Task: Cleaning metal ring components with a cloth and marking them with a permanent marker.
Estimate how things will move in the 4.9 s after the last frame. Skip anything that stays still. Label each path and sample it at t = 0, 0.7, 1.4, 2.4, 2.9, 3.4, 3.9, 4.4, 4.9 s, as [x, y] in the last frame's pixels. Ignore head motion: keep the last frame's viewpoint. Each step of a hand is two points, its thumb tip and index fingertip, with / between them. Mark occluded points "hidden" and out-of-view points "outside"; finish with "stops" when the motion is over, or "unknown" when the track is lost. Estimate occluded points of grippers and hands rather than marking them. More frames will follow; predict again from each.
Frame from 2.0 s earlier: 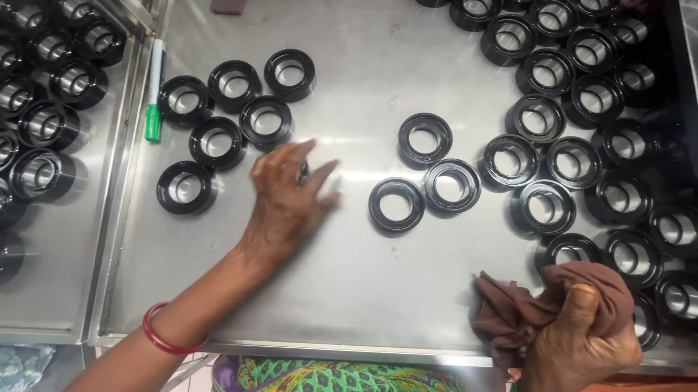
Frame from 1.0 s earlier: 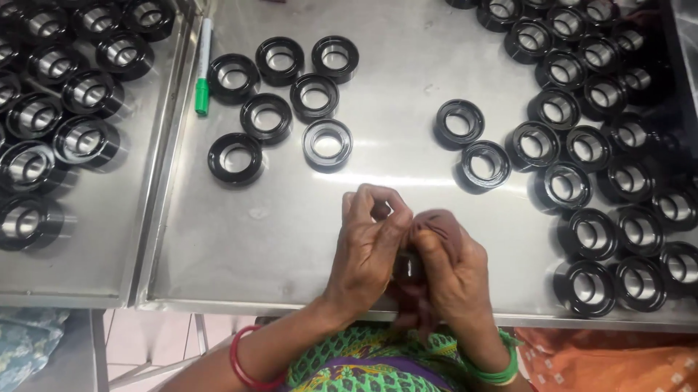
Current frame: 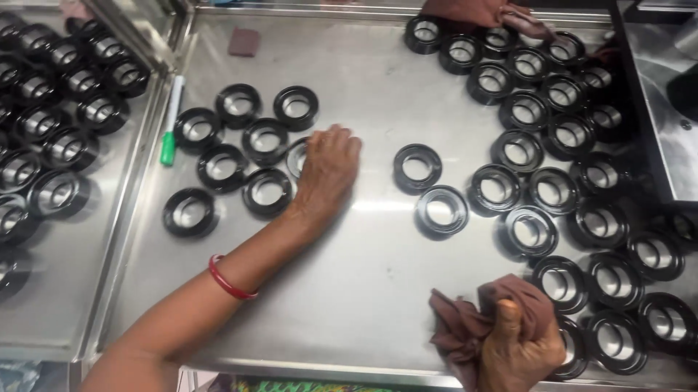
brown cloth: [489, 318] [412, 279] [398, 351] [503, 332] [448, 281] [389, 292] [384, 302] [513, 319] [503, 312]
black metal ring: [417, 168] [373, 255] [387, 296] [321, 200] stops
black metal ring: [442, 210] [442, 210] [442, 210] [442, 210] [412, 276] [336, 299] [340, 290] [245, 225] [231, 193]
left hand: [350, 168]/[360, 151] [355, 210]/[365, 244] [362, 251]/[389, 266] [364, 214]/[376, 204] [410, 225]/[410, 252] [357, 258]/[364, 268] [351, 268]/[364, 251] [284, 248]/[277, 198] [491, 200]/[498, 150]
right hand: [513, 297]/[499, 293] [387, 279]/[401, 259] [429, 269]/[398, 282] [530, 315]/[511, 315] [430, 289]/[440, 267] [382, 276]/[387, 257] [365, 300]/[381, 282] [533, 281]/[518, 281] [485, 296]/[498, 284]

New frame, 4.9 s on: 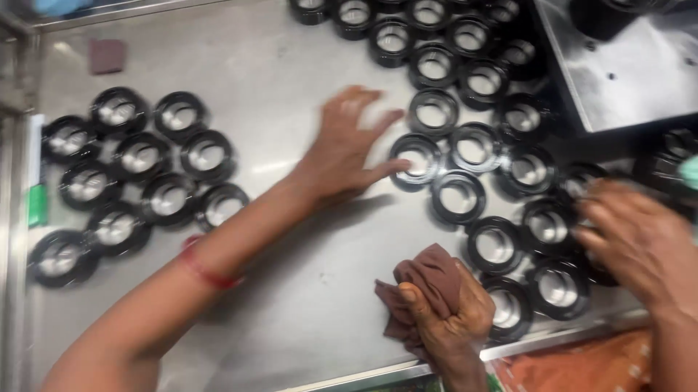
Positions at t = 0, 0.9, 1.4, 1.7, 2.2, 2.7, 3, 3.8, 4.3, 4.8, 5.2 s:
brown cloth: [422, 292] [426, 295] [316, 308] [300, 320] [297, 327] [291, 319] [386, 311] [322, 297] [309, 330] [364, 304] [457, 293]
black metal ring: [414, 160] [279, 296] [237, 307] [203, 320] [199, 352] [217, 331] [169, 302] [110, 286] stops
black metal ring: [433, 113] [433, 113] [433, 113] [433, 113] [433, 113] [433, 113] [433, 113] [287, 284] [244, 353] [176, 324] [37, 331]
left hand: [401, 173]/[397, 117] [317, 321]/[294, 278] [269, 300]/[264, 292] [198, 275]/[229, 287] [237, 307]/[262, 302] [248, 279]/[287, 260] [245, 286]/[238, 255] [263, 244]/[282, 280] [205, 291]/[253, 304] [245, 295]/[241, 267] [269, 290]/[266, 272]
right hand: [401, 280]/[416, 263] [444, 260]/[437, 252] [296, 304]/[298, 279] [274, 325]/[282, 305] [278, 315]/[280, 297] [253, 330]/[280, 296] [373, 289]/[378, 284] [296, 300]/[307, 277] [296, 302]/[296, 284] [342, 286]/[353, 273] [467, 260]/[475, 259]

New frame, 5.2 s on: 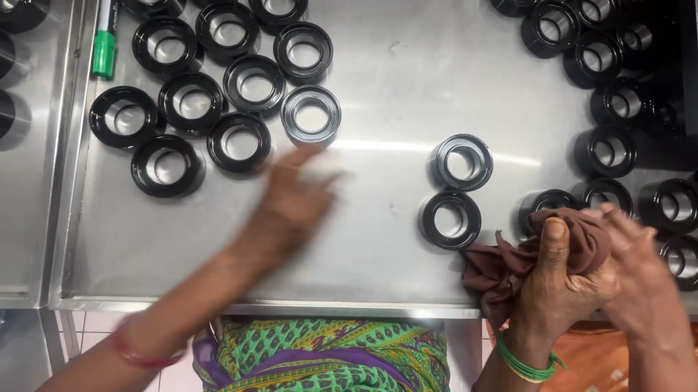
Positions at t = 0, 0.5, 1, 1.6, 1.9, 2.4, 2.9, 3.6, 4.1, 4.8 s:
brown cloth: [529, 256] [486, 259] [406, 248] [408, 254] [518, 264] [495, 312] [367, 247] [378, 284] [386, 263] [565, 266]
black metal ring: [450, 219] [415, 213] [350, 243] [326, 231] [249, 205] [202, 212] stops
black metal ring: [462, 162] [462, 162] [462, 162] [462, 162] [462, 162] [425, 179] [325, 252] [311, 369] [347, 230] [352, 30]
left hand: [334, 209]/[338, 189] [426, 205]/[404, 222] [359, 211]/[370, 219] [317, 191]/[356, 182] [292, 226]/[295, 203] [421, 217]/[421, 189] [282, 220]/[317, 228] [280, 261]/[320, 297] [342, 227]/[385, 177] [414, 53]/[422, 21]
right hand: [552, 226]/[559, 227] [464, 246]/[486, 226] [386, 241]/[391, 215] [373, 256]/[392, 234] [537, 243]/[531, 240] [522, 270]/[549, 206] [480, 234]/[466, 177] [407, 233]/[387, 190] [341, 264]/[374, 236] [582, 245]/[590, 230]

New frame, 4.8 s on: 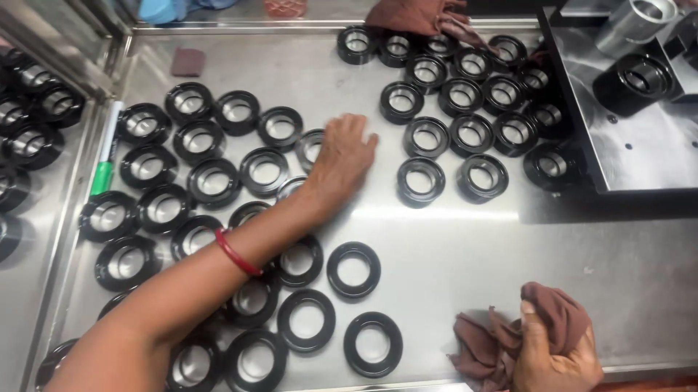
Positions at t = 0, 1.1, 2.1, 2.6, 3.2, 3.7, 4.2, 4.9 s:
brown cloth: [515, 332] [374, 378] [482, 322] [466, 325] [484, 333] [423, 343] [439, 322] [487, 359]
black metal ring: [318, 149] [314, 169] stops
black metal ring: [420, 180] [338, 366] [288, 98] [269, 106] stops
black metal ring: [426, 137] [426, 137] [426, 137] [423, 173] [430, 253] [387, 317] [411, 307] [301, 130]
black metal ring: [471, 134] [471, 134] [471, 134] [469, 169] [485, 273] stops
black metal ring: [481, 176] [481, 176] [481, 176] [473, 217] [457, 304] stops
left hand: [368, 161]/[370, 139] [359, 285]/[384, 293] [332, 97]/[319, 85] [457, 213]/[454, 185] [436, 251]/[424, 254] [393, 275]/[386, 302] [399, 267]/[426, 267] [355, 158]/[351, 137]
right hand: [523, 309]/[529, 295] [414, 298]/[381, 301] [475, 297]/[479, 292] [466, 294]/[469, 292] [491, 302]/[496, 282] [410, 317]/[405, 299] [423, 305]/[437, 294] [490, 333]/[497, 324]

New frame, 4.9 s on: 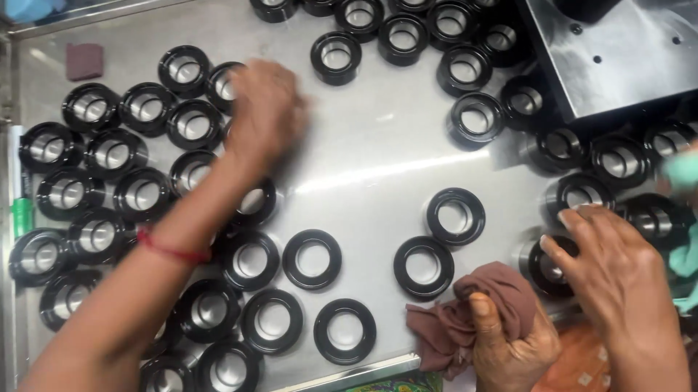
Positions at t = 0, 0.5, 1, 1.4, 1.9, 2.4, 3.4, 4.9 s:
brown cloth: [469, 318] [466, 328] [390, 349] [368, 357] [486, 330] [476, 332] outside [428, 269]
black metal ring: [455, 216] [455, 216] [455, 216] [455, 216] [455, 216] [417, 250] outside hidden
black metal ring: [423, 266] [388, 259] [322, 337] [344, 335] [309, 210] [292, 248] stops
black metal ring: [336, 57] [336, 57] [336, 57] [336, 57] [336, 57] [336, 57] [336, 57] [318, 51]
black metal ring: [359, 16] [359, 16] [359, 16] [359, 16] [359, 16] [359, 16] [359, 16] [344, 4]
left hand: [311, 116]/[301, 92] [409, 264]/[394, 260] [338, 272]/[359, 283] [319, 257]/[357, 256] [351, 216]/[346, 180] [433, 287]/[430, 261] [386, 387]/[390, 372] [363, 77]/[342, 41]
right hand: [471, 292]/[478, 281] [474, 299]/[490, 280] [366, 326]/[359, 301] [386, 295]/[386, 277] [486, 297]/[487, 295] [486, 305]/[490, 292] [461, 325]/[416, 317] [403, 284]/[412, 260]

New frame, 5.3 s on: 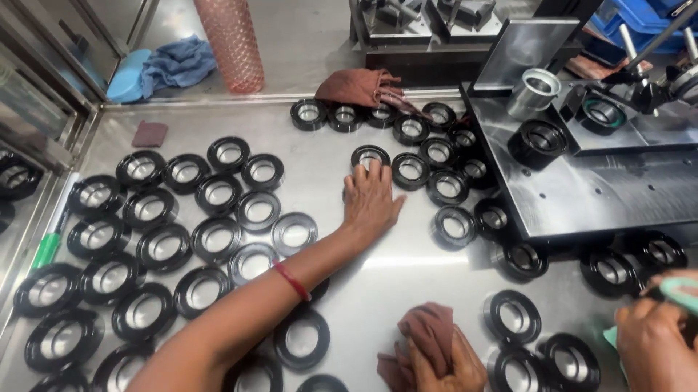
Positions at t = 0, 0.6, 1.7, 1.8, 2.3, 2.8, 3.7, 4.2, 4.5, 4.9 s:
brown cloth: [416, 345] [420, 354] [406, 350] [419, 359] [428, 374] [419, 324] [401, 349] outside [476, 389] [431, 314]
black metal ring: [366, 194] [377, 327] [367, 322] [377, 292] [297, 193] stops
black metal ring: [370, 161] [405, 241] [405, 241] [405, 241] [405, 241] [388, 304] [360, 326] [360, 268] [361, 175] [356, 215]
left hand: [407, 201]/[386, 175] [400, 291]/[395, 308] [380, 305]/[388, 281] [409, 297]/[404, 262] [375, 235]/[368, 212] [388, 263]/[391, 294] [364, 299]/[385, 304] [405, 301]/[399, 254] [392, 184]/[380, 158] [372, 231]/[373, 214]

